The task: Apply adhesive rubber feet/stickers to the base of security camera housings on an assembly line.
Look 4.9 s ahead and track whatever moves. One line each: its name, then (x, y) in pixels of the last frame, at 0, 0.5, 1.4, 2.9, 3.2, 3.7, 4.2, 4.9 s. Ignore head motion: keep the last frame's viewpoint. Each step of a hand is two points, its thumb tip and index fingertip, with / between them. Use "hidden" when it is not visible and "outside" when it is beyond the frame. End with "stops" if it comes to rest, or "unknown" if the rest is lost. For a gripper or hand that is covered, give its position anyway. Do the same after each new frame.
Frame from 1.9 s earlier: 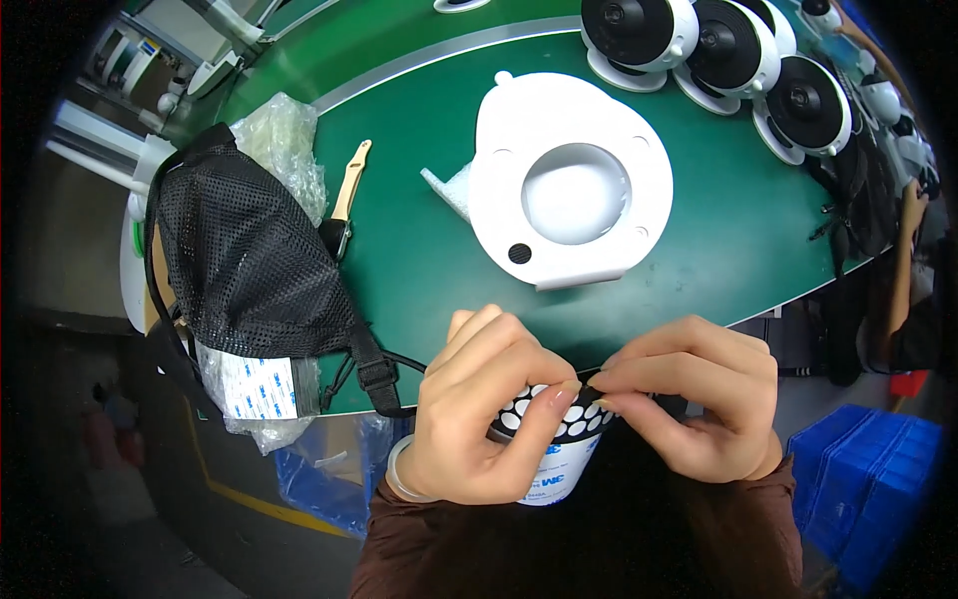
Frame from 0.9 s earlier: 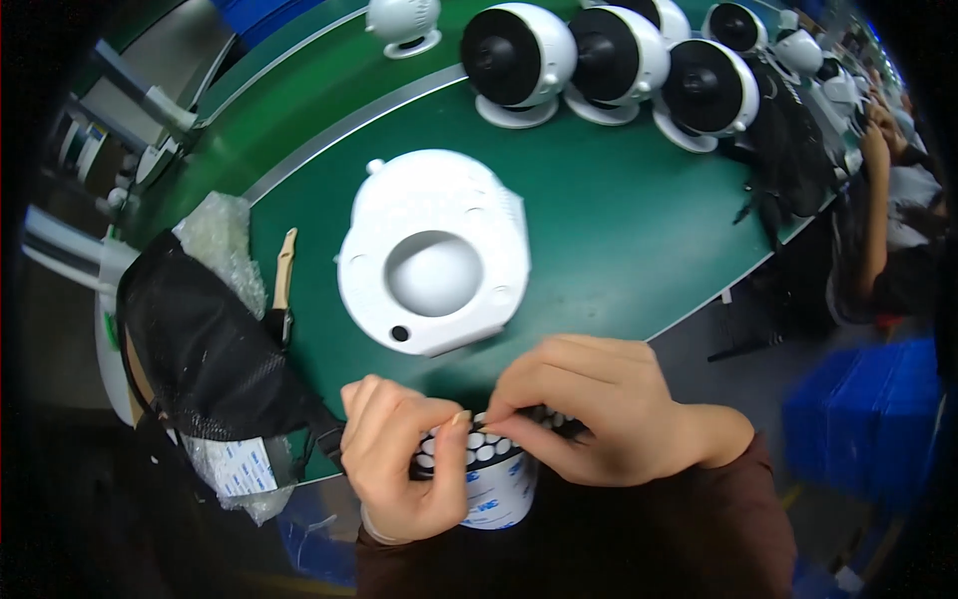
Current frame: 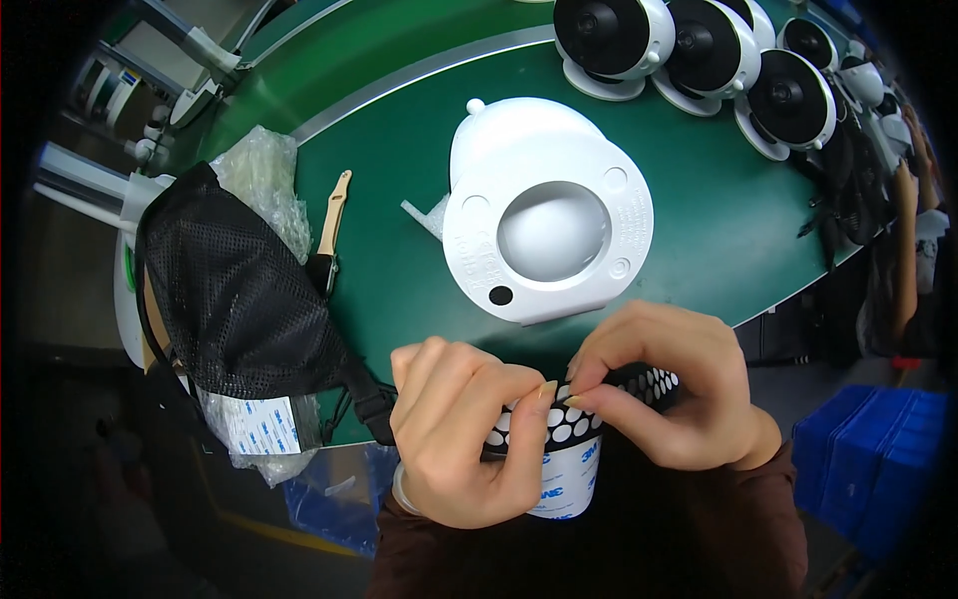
3M sheet of adhesive rubber feet: (569, 440) (579, 406) (578, 405) (587, 439) (574, 448) (569, 450) (566, 444) (577, 406)
small black rubber foot: (566, 392) (626, 286) (630, 284) (630, 274) stops
small black rubber foot: hidden hidden hidden hidden hidden hidden (572, 400) (637, 204)
left hand: (528, 388)/(532, 387) (547, 351)/(544, 347) (553, 351)/(546, 347) (569, 411)/(576, 404) (553, 404)/(563, 401) (546, 418)/(560, 409) (535, 411)/(548, 403) (543, 360)/(543, 354)
right hand: (587, 399)/(588, 381) (637, 284)/(641, 271) (641, 274)/(651, 272) (634, 406)/(631, 392) (620, 420)/(624, 398) (612, 411)/(619, 398) (604, 398)/(604, 392) (664, 190)/(660, 186)

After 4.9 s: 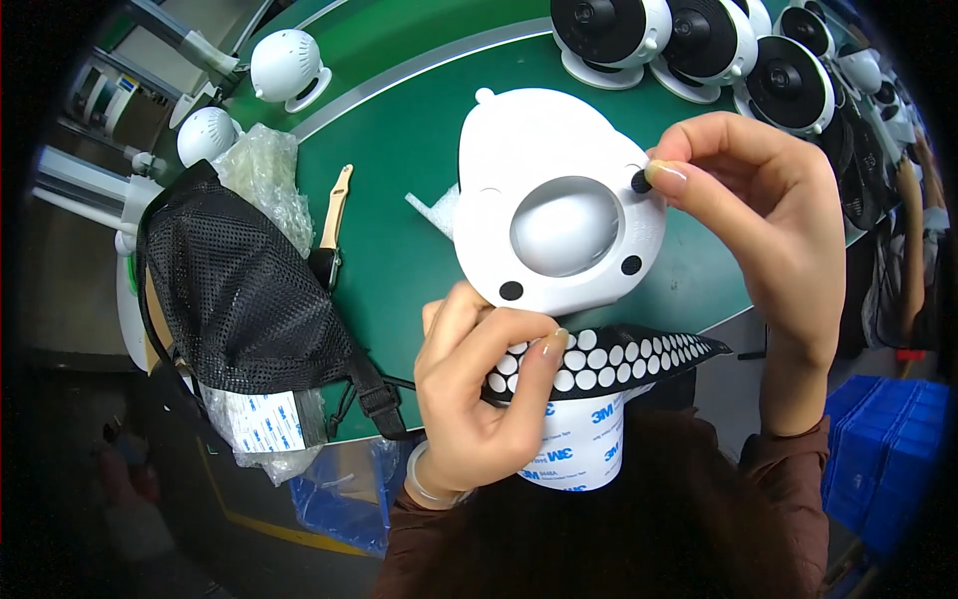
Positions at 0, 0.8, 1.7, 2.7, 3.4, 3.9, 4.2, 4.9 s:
3M sheet of adhesive rubber feet: (587, 389) (586, 388) (572, 401) (559, 445) (553, 431) (576, 383) (578, 381) (587, 381)
white round camera housing: (557, 202) (557, 202) (557, 202) (557, 202) (557, 202) (576, 191) (580, 192) (604, 192)
small black rubber foot: (632, 265) (632, 265) (632, 265) (632, 265) (632, 265) (642, 268) (647, 269) (660, 272)
small black rubber foot: (641, 181) (643, 182) (632, 168) (632, 168) (632, 168) (632, 168) (632, 168) (680, 185)
small black rubber foot: hidden hidden hidden (570, 396) (561, 382) (530, 207) (529, 202) (362, 55)
left hand: (550, 344)/(551, 336) (557, 344)/(554, 336) (530, 377)/(529, 363) (536, 411)/(542, 409) (516, 394)/(523, 391) (561, 333)/(558, 326) (561, 332)/(558, 328) (565, 337)/(562, 332)
right hand: (667, 165)/(663, 163) (654, 167)/(661, 164) (690, 176)/(663, 152) (599, 399)/(600, 385) (585, 387)/(584, 371) (560, 189)/(566, 181) (561, 186)/(567, 181) (564, 187)/(546, 146)

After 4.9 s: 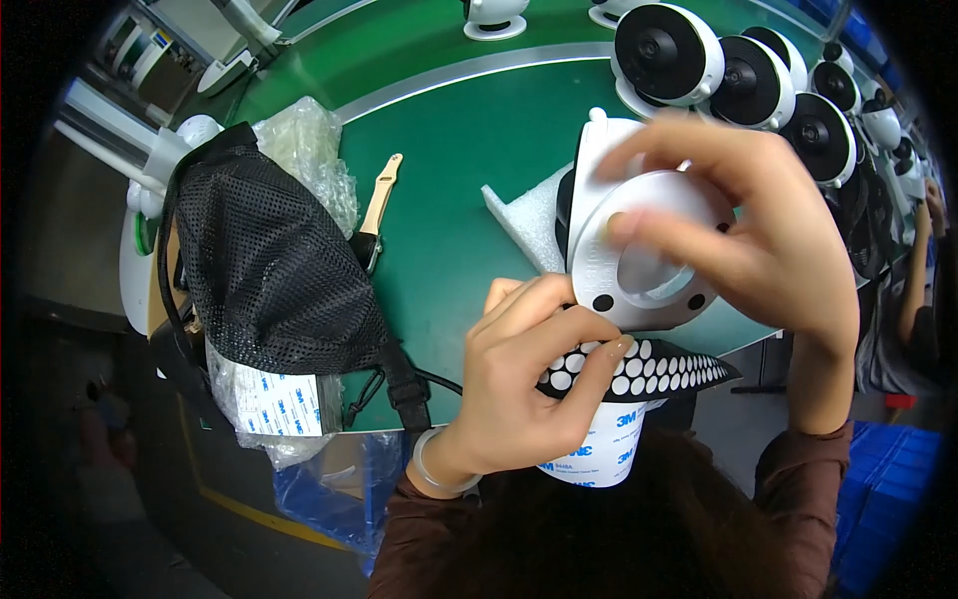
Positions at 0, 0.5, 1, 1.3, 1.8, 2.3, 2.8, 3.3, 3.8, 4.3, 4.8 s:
3M sheet of adhesive rubber feet: (620, 392) (588, 410) (577, 407) (608, 422) (650, 419) (672, 405) (641, 404) (629, 391) (641, 382) (648, 376) (606, 420)
white round camera housing: (644, 222) (387, 9) (413, 12) outside stops
white round camera housing: (494, 15) (494, 15) (494, 15) (494, 15) (494, 15) outside outside outside outside outside (854, 261)
small black rubber foot: (433, 51) (385, 17) hidden hidden hidden hidden hidden hidden hidden hidden hidden
left hand: (603, 350)/(603, 345) (560, 373)/(560, 370) (555, 399)/(550, 394) (571, 409)/(567, 404) (595, 413)/(596, 405) (620, 405)/(609, 397) (599, 373)/(601, 370) (572, 339)/(563, 337) (542, 416)/(526, 408) (515, 354)/(505, 281) (556, 390)/(543, 389)
right hand: (633, 216)/(620, 177) (392, 23)/(387, 8) (481, 57)/(467, 59) outside outside outside outside outside outside unknown

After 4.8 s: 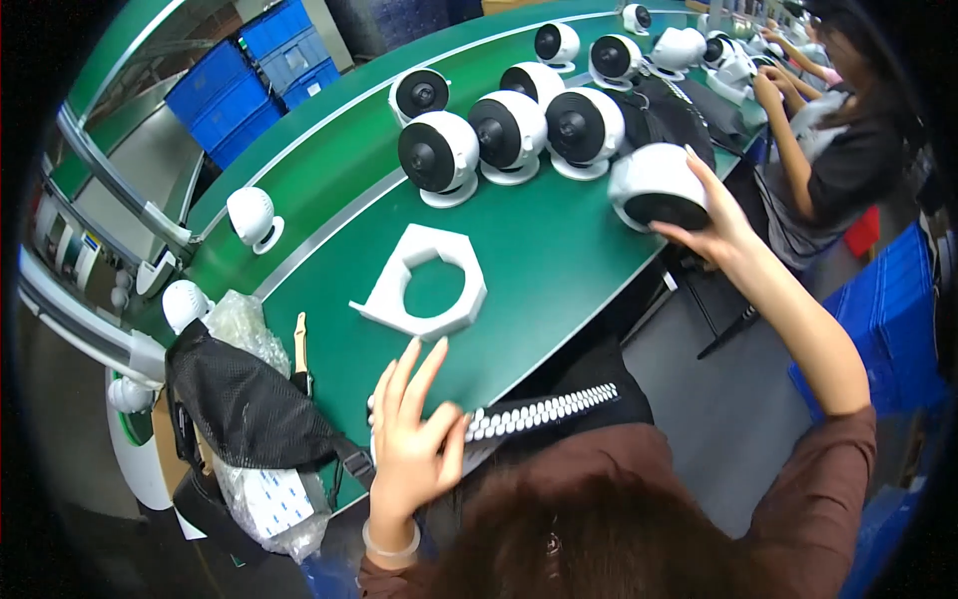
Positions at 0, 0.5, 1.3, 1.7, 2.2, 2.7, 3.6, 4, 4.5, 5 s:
3M sheet of adhesive rubber feet: (509, 424) (507, 416) (459, 425) (404, 432) (463, 416) (493, 413) (496, 429) (497, 417) stops
white round camera housing: (659, 190) (640, 183) (610, 183) stops
white round camera housing: (253, 219) (253, 219) (253, 219) (296, 180) (346, 235) (428, 277) stops
left hand: (460, 420)/(449, 422) (470, 399)/(456, 401) (445, 412)/(435, 415) (451, 406)/(443, 407) (452, 414)/(433, 412) (446, 398)/(435, 400) (448, 417)/(440, 415) (480, 399)/(481, 397) (480, 407)/(484, 398) (474, 404)/(474, 396)
right hand: (687, 152)/(672, 159) (629, 135)/(644, 115) (338, 223)/(304, 170) (317, 202)/(289, 155) (311, 203)/(324, 220) (417, 257)/(395, 214) (528, 406)/(505, 384) (515, 384)/(500, 370) stops

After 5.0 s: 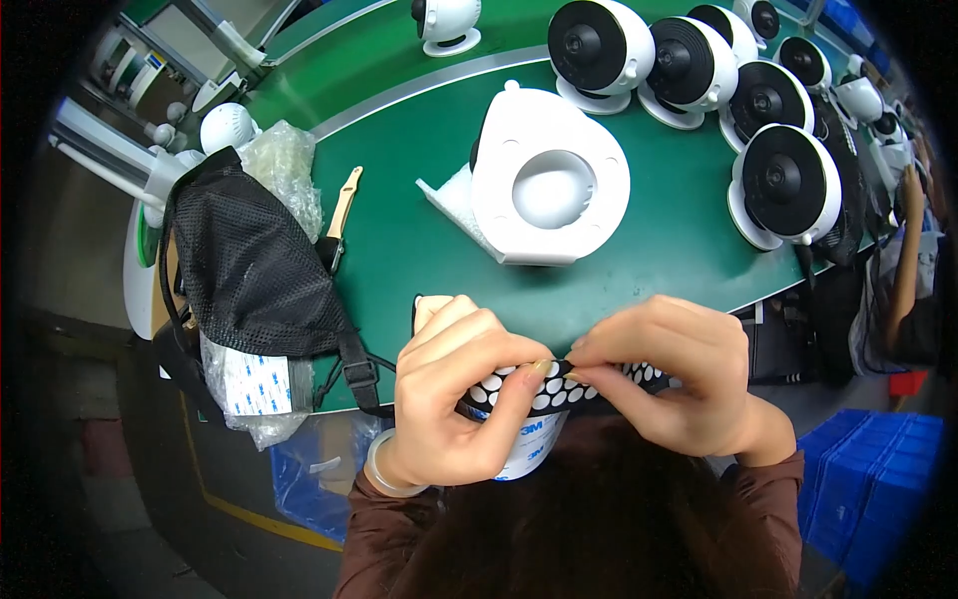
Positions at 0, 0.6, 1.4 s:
3M sheet of adhesive rubber feet: (546, 401) (557, 403) (563, 344)
small black rubber foot: (564, 365) (573, 365) (535, 241)
left hand: (527, 372)/(535, 366) (537, 367)/(545, 365) (548, 306)/(553, 293)
right hand: (586, 372)/(588, 357) (589, 371)/(597, 356) (560, 243)/(553, 223)

